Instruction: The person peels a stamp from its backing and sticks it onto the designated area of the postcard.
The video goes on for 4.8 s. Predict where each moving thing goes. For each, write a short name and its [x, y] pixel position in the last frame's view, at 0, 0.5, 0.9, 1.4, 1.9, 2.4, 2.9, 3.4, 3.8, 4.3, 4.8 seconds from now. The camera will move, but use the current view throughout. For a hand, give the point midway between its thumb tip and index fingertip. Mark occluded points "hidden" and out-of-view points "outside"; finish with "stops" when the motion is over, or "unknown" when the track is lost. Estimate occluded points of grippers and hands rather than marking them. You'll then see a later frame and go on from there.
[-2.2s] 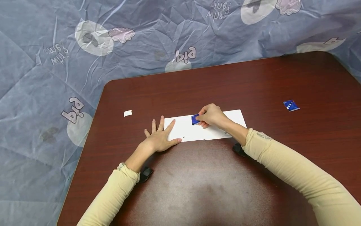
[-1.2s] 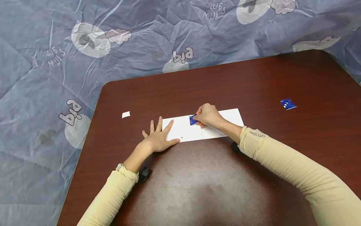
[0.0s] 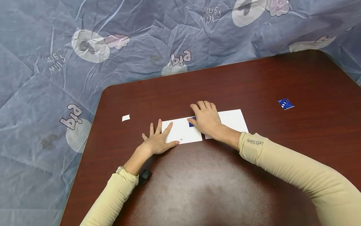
dark blue stamp: [192, 122] [193, 121] [193, 121] [193, 122] [193, 122] [193, 122] [187, 125] [184, 126] stops
blue stamp with white moons: [286, 104] [286, 104] [286, 104] [286, 104] [286, 104] [286, 104] [286, 104] [285, 104] [286, 103] [284, 92] [234, 90]
white postcard: [182, 131] [182, 131] [182, 131] [182, 131] [182, 131] [182, 131] [176, 133] [170, 134] stops
right hand: [194, 113] [195, 114] [195, 113] [197, 110] [197, 113] [200, 108] [245, 94] [296, 100] [296, 105] [295, 89] [243, 86]

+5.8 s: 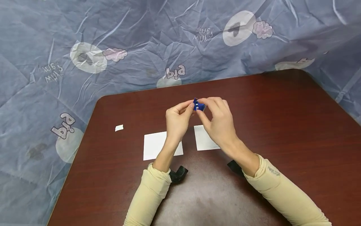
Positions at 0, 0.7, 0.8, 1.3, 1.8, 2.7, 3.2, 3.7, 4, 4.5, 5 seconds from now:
small white backing paper: hidden hidden hidden hidden hidden [194, 111] [196, 112] [200, 103] stops
left hand: [199, 103] [201, 103] [201, 103] [200, 102] [200, 101] [197, 101] [198, 101] [204, 107] stops

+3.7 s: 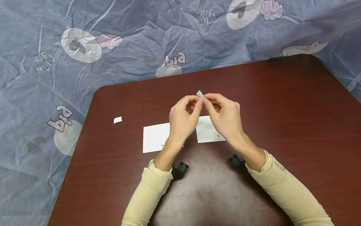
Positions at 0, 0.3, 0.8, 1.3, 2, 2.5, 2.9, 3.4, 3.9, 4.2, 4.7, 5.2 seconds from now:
blue stamp with white moons: [200, 95] [199, 95] [199, 97] [200, 96] [202, 97] [203, 97] [204, 97] [205, 97] [205, 97] [205, 96] [206, 96] [209, 95]
right hand: [206, 99] [206, 99] [207, 98] [208, 97] [210, 96] [211, 95] [213, 94] [212, 94] [213, 94] [213, 94] [215, 93] [217, 91]

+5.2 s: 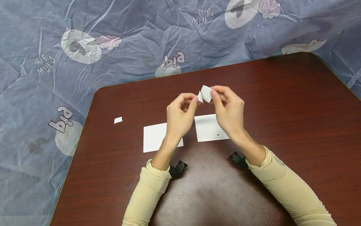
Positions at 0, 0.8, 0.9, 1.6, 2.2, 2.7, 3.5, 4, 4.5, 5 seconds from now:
small white backing paper: [200, 97] [201, 97] [201, 97] [187, 90] [155, 85] [139, 90] [120, 107] [115, 116] [116, 118] [116, 120]
left hand: [201, 98] [200, 99] [200, 99] [186, 92] [157, 87] [141, 91] [123, 109] [116, 117] [116, 121] [113, 116]

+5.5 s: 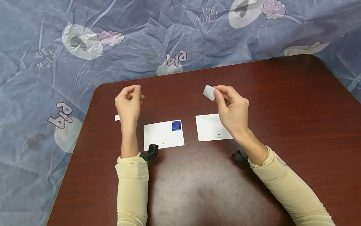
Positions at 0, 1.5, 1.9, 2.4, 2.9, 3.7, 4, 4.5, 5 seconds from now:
blue stamp with white moons: [210, 93] [203, 97] [205, 100] [208, 100] [198, 102] [198, 107] [200, 107] [207, 100] [210, 98]
left hand: [144, 87] [203, 98] [205, 100] [205, 100] [198, 98] [201, 97] [203, 97] [201, 96] [195, 106]
right hand: [219, 89] [205, 98] [205, 99] [208, 98] [206, 98] [203, 104] [204, 106] [212, 99] [216, 96]

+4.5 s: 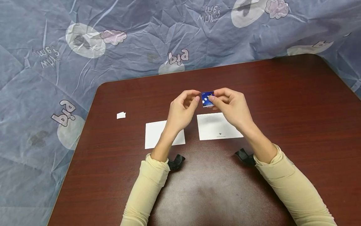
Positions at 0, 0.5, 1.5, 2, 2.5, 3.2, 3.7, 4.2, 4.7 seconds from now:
blue stamp with white moons: [208, 99] [211, 97] [216, 94] [216, 95] [214, 96] [213, 97] [218, 95] [228, 103] [230, 110]
left hand: [202, 95] [196, 105] [218, 125] [219, 129] unknown
right hand: [213, 98] [218, 95] [222, 93] [222, 93] [220, 94] [219, 95] [224, 92] [234, 101] [237, 109]

